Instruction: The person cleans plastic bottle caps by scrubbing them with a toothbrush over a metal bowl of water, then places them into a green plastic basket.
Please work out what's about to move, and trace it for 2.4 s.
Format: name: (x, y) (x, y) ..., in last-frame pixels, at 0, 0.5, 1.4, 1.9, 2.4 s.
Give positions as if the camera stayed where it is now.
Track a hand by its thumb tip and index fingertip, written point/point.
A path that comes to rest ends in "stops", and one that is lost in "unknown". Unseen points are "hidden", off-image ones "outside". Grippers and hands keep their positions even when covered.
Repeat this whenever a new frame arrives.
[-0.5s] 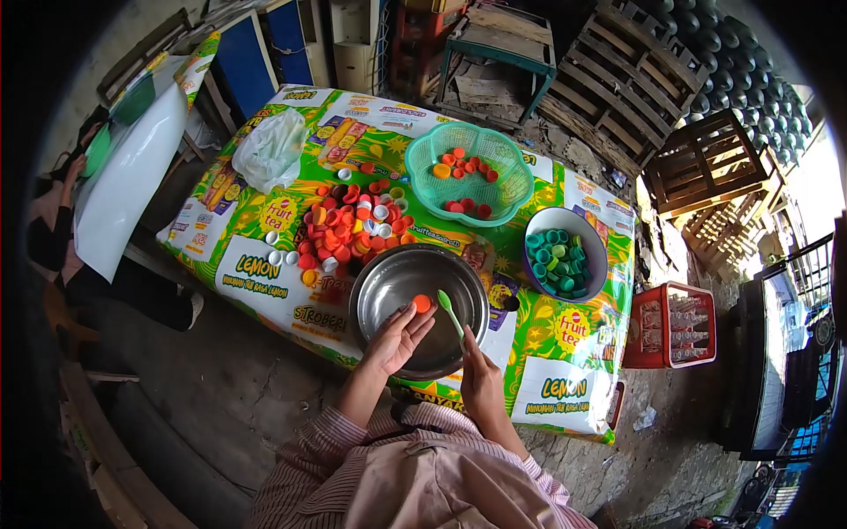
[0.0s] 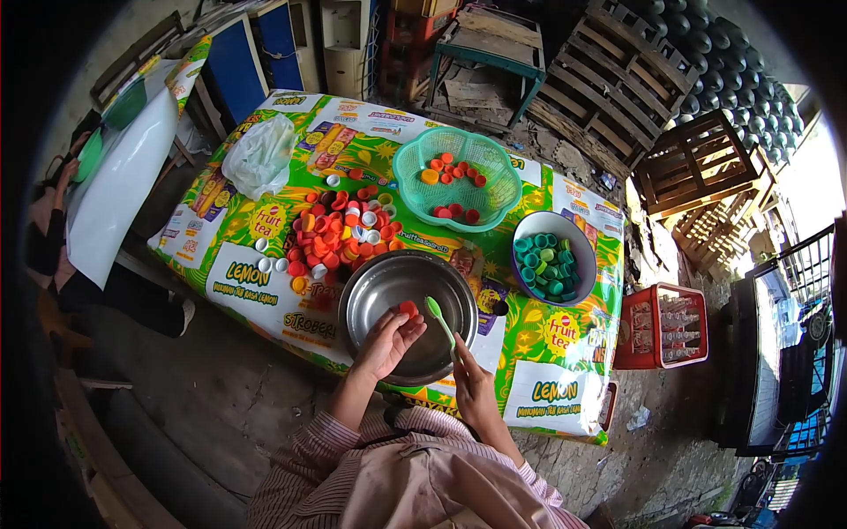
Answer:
orange-red bottle cap: (408, 309) (410, 309) (416, 322) (408, 332) (412, 328)
left hand: (402, 313)/(410, 306) (408, 317)/(409, 306) (419, 329)/(405, 291) (414, 342)/(399, 276) (415, 337)/(400, 274)

